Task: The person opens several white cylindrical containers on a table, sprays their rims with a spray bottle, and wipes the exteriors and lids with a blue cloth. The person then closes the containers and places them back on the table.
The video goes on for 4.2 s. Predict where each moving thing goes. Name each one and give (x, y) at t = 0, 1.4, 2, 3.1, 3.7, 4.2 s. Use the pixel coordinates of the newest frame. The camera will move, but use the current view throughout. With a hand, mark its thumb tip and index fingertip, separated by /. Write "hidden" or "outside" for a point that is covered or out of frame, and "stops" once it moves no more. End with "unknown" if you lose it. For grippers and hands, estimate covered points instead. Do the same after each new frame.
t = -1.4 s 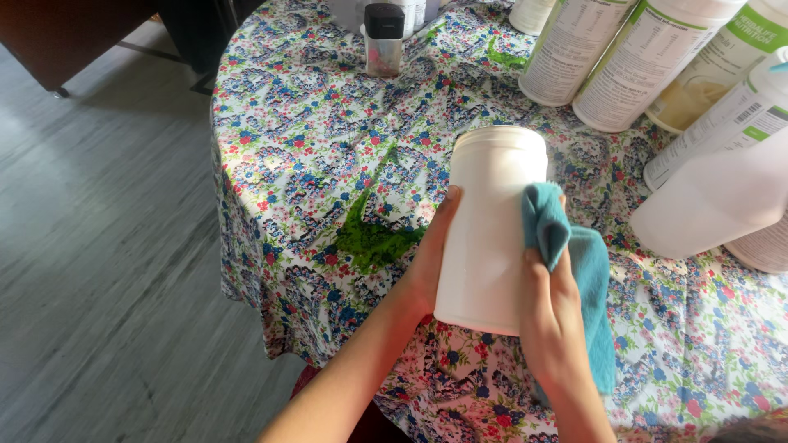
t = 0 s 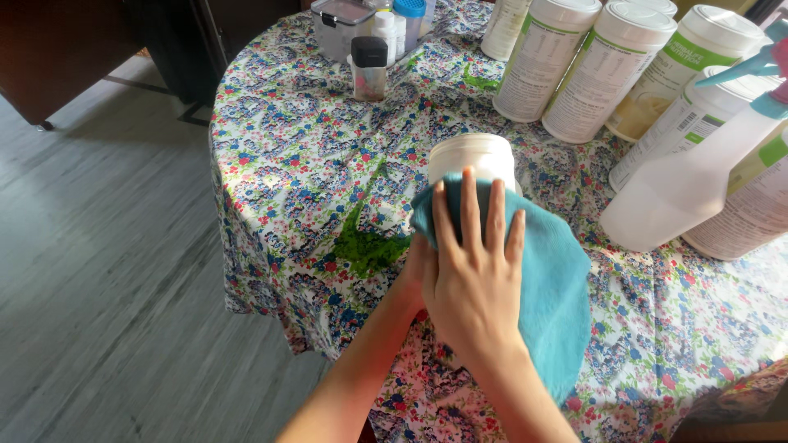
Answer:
blue cloth: (532, 273) (546, 271) (558, 327) (549, 263) (547, 309) (549, 318)
left hand: (424, 215)/(455, 187) (420, 199)/(468, 193) (431, 208)/(472, 197) (431, 208)/(478, 207) (432, 213)/(480, 200) (426, 201)/(480, 200)
right hand: (431, 247)/(441, 188) (480, 206)/(508, 157) (457, 271)/(478, 209) (494, 189)/(527, 147) (452, 256)/(478, 193) (474, 268)/(503, 207)

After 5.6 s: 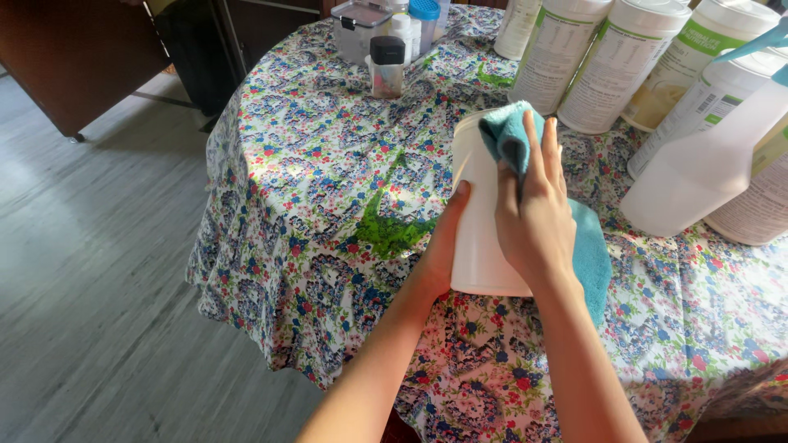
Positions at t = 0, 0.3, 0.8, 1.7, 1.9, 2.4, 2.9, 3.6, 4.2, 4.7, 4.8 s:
blue cloth: (569, 224) (562, 252) (574, 256) (585, 252) (575, 255) (582, 258) (596, 251) (584, 215) (585, 199) (581, 255) (573, 231)
left hand: (461, 187)/(503, 183) (459, 184)/(500, 186) (459, 186)/(512, 190) (488, 197)/(479, 202) (481, 201)/(467, 196) (472, 205)/(477, 193) (468, 206)/(477, 196) (464, 203)/(481, 191) (467, 206)/(488, 194) stops
right hand: (508, 172)/(530, 121) (530, 245)/(519, 193) (485, 252)/(545, 172) (517, 246)/(521, 195) (510, 269)/(503, 225) (553, 245)/(565, 196) (551, 193)/(566, 151) (529, 185)/(538, 127) (521, 181)/(524, 118) (500, 258)/(502, 189) (486, 226)/(487, 163)

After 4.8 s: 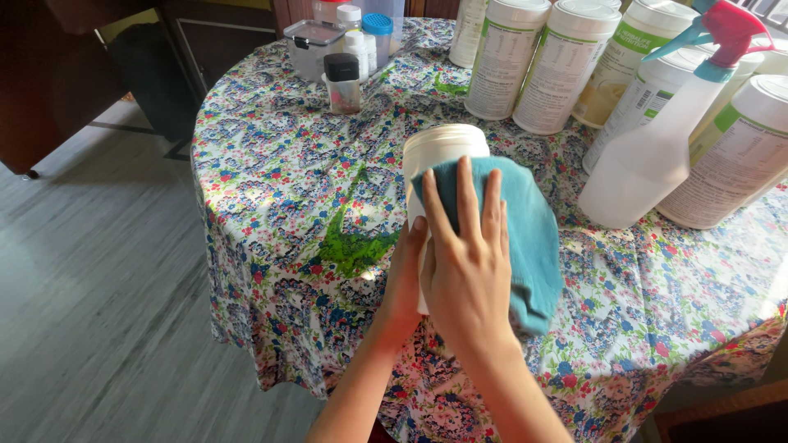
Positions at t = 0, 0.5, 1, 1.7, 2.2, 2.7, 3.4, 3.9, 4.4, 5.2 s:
white plastic container: (448, 219) (447, 220) (445, 214) (446, 215) (443, 216) (444, 218) (448, 218) (449, 221) (437, 214) (433, 213)
blue cloth: (517, 236) (541, 261) (548, 270) (549, 276) (544, 265) (516, 247) (536, 274) (484, 160) (525, 292) (526, 292)
left hand: (416, 222)/(445, 199) (416, 223)/(429, 209) (420, 221)/(426, 202) (404, 225)/(439, 219) (418, 228)/(434, 218) (419, 230)/(442, 204) (421, 230)/(430, 213) (419, 230)/(432, 214) (410, 228)/(427, 212) (414, 228)/(421, 206)
right hand: (436, 237)/(428, 175) (490, 255)/(498, 195) (500, 252)/(506, 198) (494, 266)/(501, 208) (489, 228)/(493, 178) (451, 247)/(438, 185) (491, 277)/(495, 212) (487, 178)/(491, 131) (454, 320)/(444, 255) (465, 304)/(459, 244)

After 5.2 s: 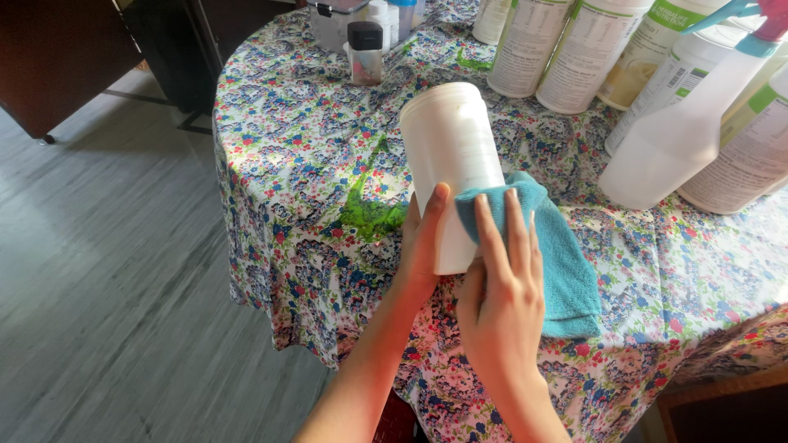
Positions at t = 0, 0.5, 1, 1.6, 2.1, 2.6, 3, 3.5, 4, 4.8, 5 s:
white plastic container: (456, 178) (468, 182) (466, 181) (469, 180) (473, 185) (476, 184) (473, 187) (470, 189) (501, 199) (512, 195) (513, 193)
blue cloth: (549, 252) (562, 252) (547, 245) (550, 243) (531, 159) (533, 208) (501, 103) (534, 252) (617, 223) (574, 231) (574, 235)
left hand: (437, 190)/(442, 173) (431, 192)/(440, 178) (441, 194)/(449, 180) (441, 193)/(453, 177) (451, 193)/(457, 175) (445, 202)/(460, 166) (456, 197)/(454, 177) (471, 209)/(433, 160) (517, 263)/(444, 172) (540, 148)/(503, 113) (534, 154)/(506, 123)
right hand: (487, 264)/(485, 204) (525, 229)/(532, 183) (480, 252)/(475, 192) (480, 262)/(484, 198) (522, 165)/(534, 115) (448, 227)/(440, 158) (510, 130)/(516, 72) (547, 254)/(548, 214) (679, 166)/(686, 164) (573, 210)/(587, 193) (590, 187)/(601, 166)

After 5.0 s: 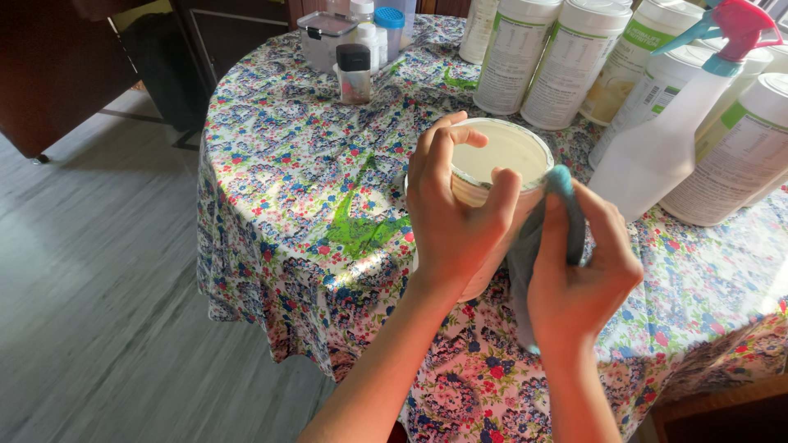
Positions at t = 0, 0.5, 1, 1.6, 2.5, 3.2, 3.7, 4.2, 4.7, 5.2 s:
white plastic container: (485, 207) (484, 199) (492, 208) (480, 191) (483, 198) (481, 194) (478, 191) (454, 174) (389, 138) (377, 137)
blue cloth: (544, 246) (544, 236) (544, 241) (540, 235) (530, 225) (533, 260) (541, 268) (534, 271) (576, 255) (571, 255)
round white lid: (442, 177) (442, 177) (442, 177) (442, 177) (442, 177) (442, 177) (442, 177) (442, 177) (442, 177) (441, 155)
left hand: (504, 169)/(477, 141) (500, 168)/(467, 138) (520, 158)/(484, 151) (504, 148)/(461, 129) (492, 149)/(463, 126) (482, 134)/(469, 107) (500, 138)/(461, 102) (482, 216)/(398, 151) (435, 171)/(382, 124) (469, 201)/(443, 170)
right hand: (558, 200)/(567, 180) (548, 230)/(557, 197) (554, 228)/(558, 194) (540, 213)/(545, 171) (544, 205)/(550, 163) (554, 180)/(556, 139) (534, 198)/(545, 156) (506, 257)/(524, 196) (558, 229)/(556, 187) (549, 228)/(550, 193)

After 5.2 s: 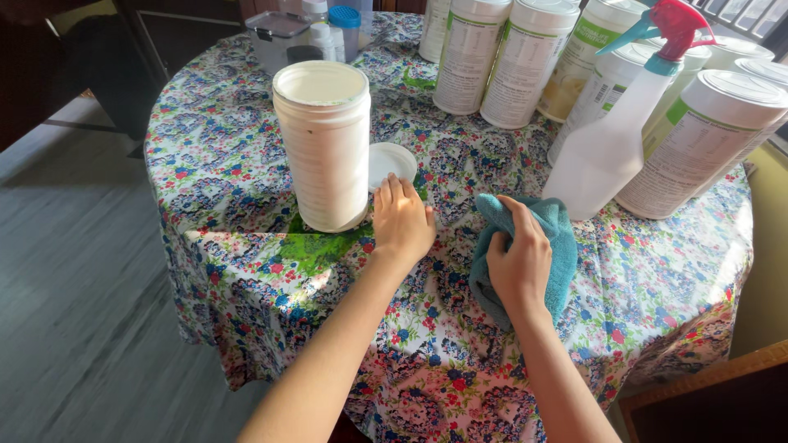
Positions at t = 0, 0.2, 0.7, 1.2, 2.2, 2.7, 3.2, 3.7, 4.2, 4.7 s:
blue cloth: (527, 258) (526, 260) (527, 256) (504, 259) (505, 254) (497, 250) (491, 248) (491, 256) (488, 264) (494, 256)
round white lid: (389, 165) (424, 190) (439, 248) (425, 244) (425, 239) (423, 239) (417, 237) (426, 237) (441, 221) (407, 228)
left hand: (427, 208)/(400, 178) (438, 209)/(426, 202) (407, 221)/(431, 223) (396, 220)/(422, 219) (393, 218)/(422, 218) (391, 216)/(419, 215) (392, 221)/(411, 222) (384, 216)/(410, 213) (385, 207)/(401, 193) (367, 198)/(416, 199)
right hand: (504, 232)/(503, 197) (501, 232)/(502, 199) (483, 231)/(477, 194) (460, 282)/(435, 246) (441, 229)/(426, 207) (448, 267)/(432, 242) (414, 255)/(396, 228) (477, 234)/(479, 215) (449, 227)/(473, 194) (422, 266)/(409, 244)

